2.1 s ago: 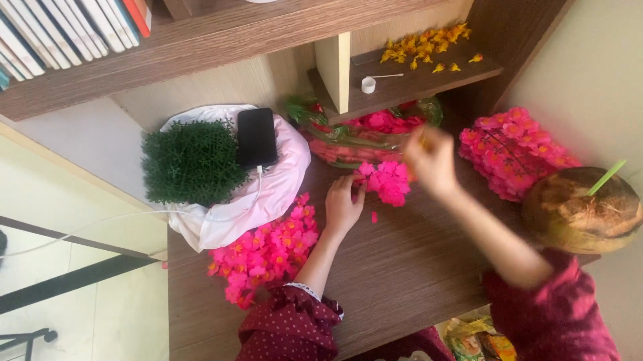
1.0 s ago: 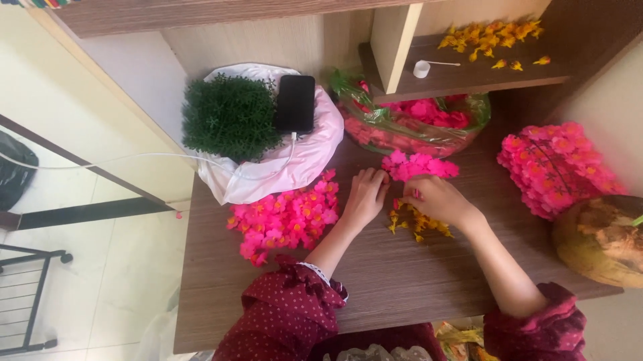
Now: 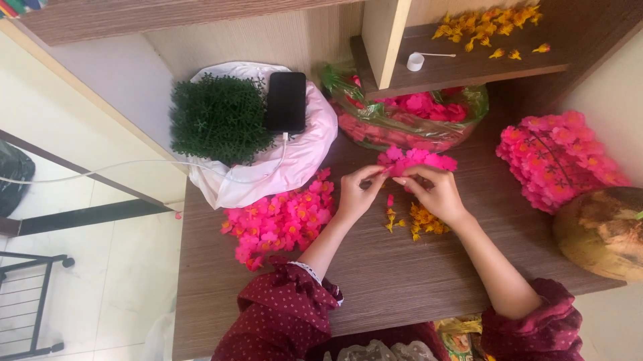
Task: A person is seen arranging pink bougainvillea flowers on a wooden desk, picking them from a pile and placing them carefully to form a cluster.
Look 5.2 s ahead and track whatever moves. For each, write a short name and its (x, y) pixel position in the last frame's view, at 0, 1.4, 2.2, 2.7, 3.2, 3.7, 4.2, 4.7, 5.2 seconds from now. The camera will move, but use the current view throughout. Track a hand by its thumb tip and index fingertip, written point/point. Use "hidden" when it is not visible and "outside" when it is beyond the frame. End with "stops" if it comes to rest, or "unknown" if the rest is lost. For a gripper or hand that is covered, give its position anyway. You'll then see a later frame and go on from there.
left hand: (387, 175)/(388, 167) (386, 171)/(389, 166) (389, 173)/(393, 169) (389, 173)/(392, 169) (390, 174)/(393, 172) (391, 175)/(394, 173) (389, 174)/(379, 158) (388, 179)/(391, 176) (381, 183)/(372, 172)

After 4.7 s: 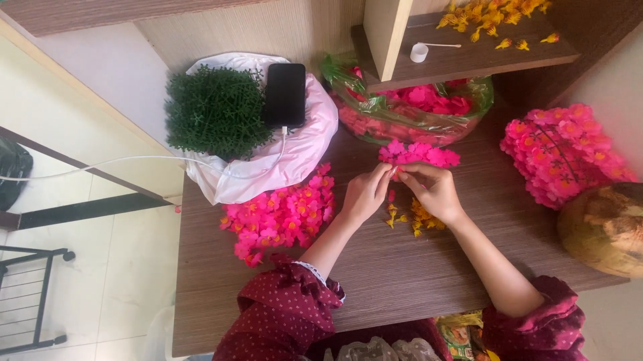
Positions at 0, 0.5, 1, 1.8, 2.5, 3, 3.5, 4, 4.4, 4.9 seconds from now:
pink fabric blossom: hidden hidden hidden hidden hidden hidden (400, 166) (383, 159) (376, 155) (387, 164)
left hand: (390, 174)/(392, 172) (382, 178)/(373, 168) (385, 173)/(380, 170) (381, 174)/(381, 168) (380, 174)/(381, 167) (398, 179)/(402, 163) (395, 179)/(400, 163) (382, 166)/(382, 158) (374, 158)/(375, 149) (385, 167)/(386, 160)
right hand: (401, 174)/(397, 168) (398, 179)/(392, 171) (404, 177)/(401, 173) (416, 180)/(421, 172) (421, 177)/(422, 174) (415, 172)/(418, 173) (419, 162)/(419, 160) (402, 171)/(399, 166) (388, 187)/(385, 183) (395, 182)/(393, 170)

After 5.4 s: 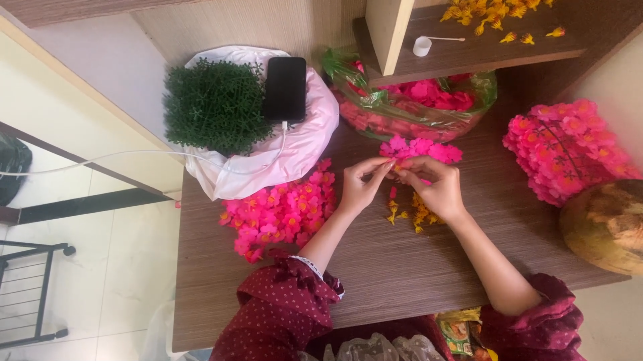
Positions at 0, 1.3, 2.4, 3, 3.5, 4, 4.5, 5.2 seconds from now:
pink fabric blossom: hidden hidden hidden hidden hidden hidden (397, 167) (387, 158)
left hand: (391, 165)/(393, 159) (395, 166)/(398, 159) (402, 185)/(398, 183) (408, 194)/(409, 189) (397, 174)/(397, 167) (395, 174)/(396, 165) (396, 171)/(398, 166) (384, 160)/(388, 155)
right hand: (402, 171)/(401, 162) (402, 170)/(401, 161) (406, 173)/(406, 159) (420, 170)/(421, 158) (413, 168)/(419, 162) (413, 162)/(425, 147) (403, 176)/(408, 151) (389, 206)/(388, 197)

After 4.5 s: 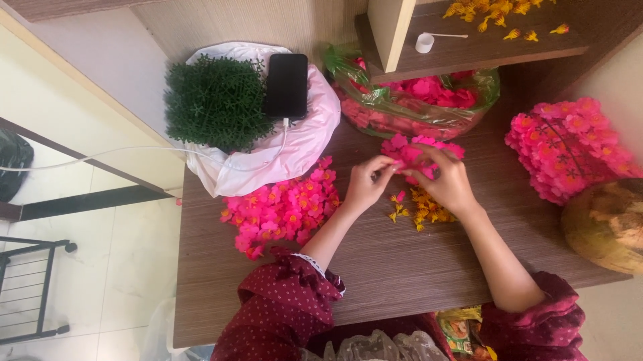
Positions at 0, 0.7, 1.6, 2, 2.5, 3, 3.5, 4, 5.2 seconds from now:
pink fabric blossom: (399, 164) (388, 155) (397, 160) (401, 162) (404, 163) (404, 163) (402, 162) (394, 163) hidden
left hand: (398, 168)/(400, 163) (386, 158)/(390, 152) (394, 164)/(397, 156) (396, 166)/(400, 158) (399, 168)/(403, 161) (398, 168)/(403, 165) (397, 164)/(398, 162) (393, 171)/(394, 160) (410, 176)/(413, 168)
right hand: (404, 173)/(410, 149) (391, 203)/(389, 195) (407, 172)/(402, 167) (407, 171)/(406, 166) (406, 170)/(404, 154) (404, 171)/(402, 160) (404, 169)/(404, 161) (399, 172)/(399, 165) (413, 172)/(413, 156)

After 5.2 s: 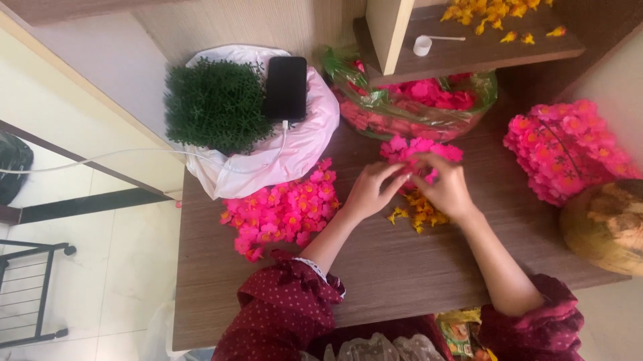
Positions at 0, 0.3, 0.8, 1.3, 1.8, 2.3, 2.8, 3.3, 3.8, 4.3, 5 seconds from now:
left hand: (408, 176)/(411, 168) (398, 171)/(403, 166) (390, 161)/(393, 158) (394, 163)/(396, 161) (393, 164)/(396, 162) (393, 165)/(396, 162) (395, 167)/(399, 164) (396, 166)/(396, 159) (395, 169)/(397, 169) (396, 172)/(391, 161) (386, 174)/(384, 167)
right hand: (412, 172)/(412, 156) (398, 185)/(403, 162) (394, 202)/(392, 195) (400, 183)/(398, 173) (403, 174)/(401, 168) (404, 172)/(401, 169) (402, 172)/(398, 161) (406, 169)/(400, 162) (403, 173)/(400, 166) (400, 174)/(399, 168) (403, 181)/(402, 172)

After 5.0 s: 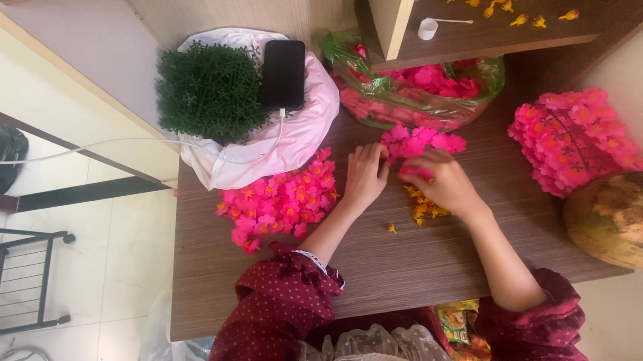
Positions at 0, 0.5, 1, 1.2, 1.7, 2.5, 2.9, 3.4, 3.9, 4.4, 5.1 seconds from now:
pink fabric blossom: (386, 154) (396, 155) (398, 154) (399, 154) (401, 155) (399, 155) (400, 156) (400, 157) (401, 157) (401, 158) (313, 203)
left hand: (387, 167)/(385, 159) (394, 158)/(394, 153) (397, 156)/(399, 151) (398, 157)/(400, 151) (399, 159)/(403, 152) (397, 158)/(397, 154) (395, 159)/(398, 158) (393, 161)/(398, 161) (395, 161)/(398, 159) (393, 161)/(397, 159) (406, 182)/(397, 170)
right hand: (404, 175)/(403, 166) (407, 169)/(404, 160) (406, 166)/(402, 159) (404, 165)/(401, 158) (400, 167)/(401, 146) (403, 163)/(402, 150) (402, 164)/(403, 156) (402, 166)/(403, 155) (404, 167)/(402, 156) (404, 165)/(402, 156) (322, 206)/(311, 199)

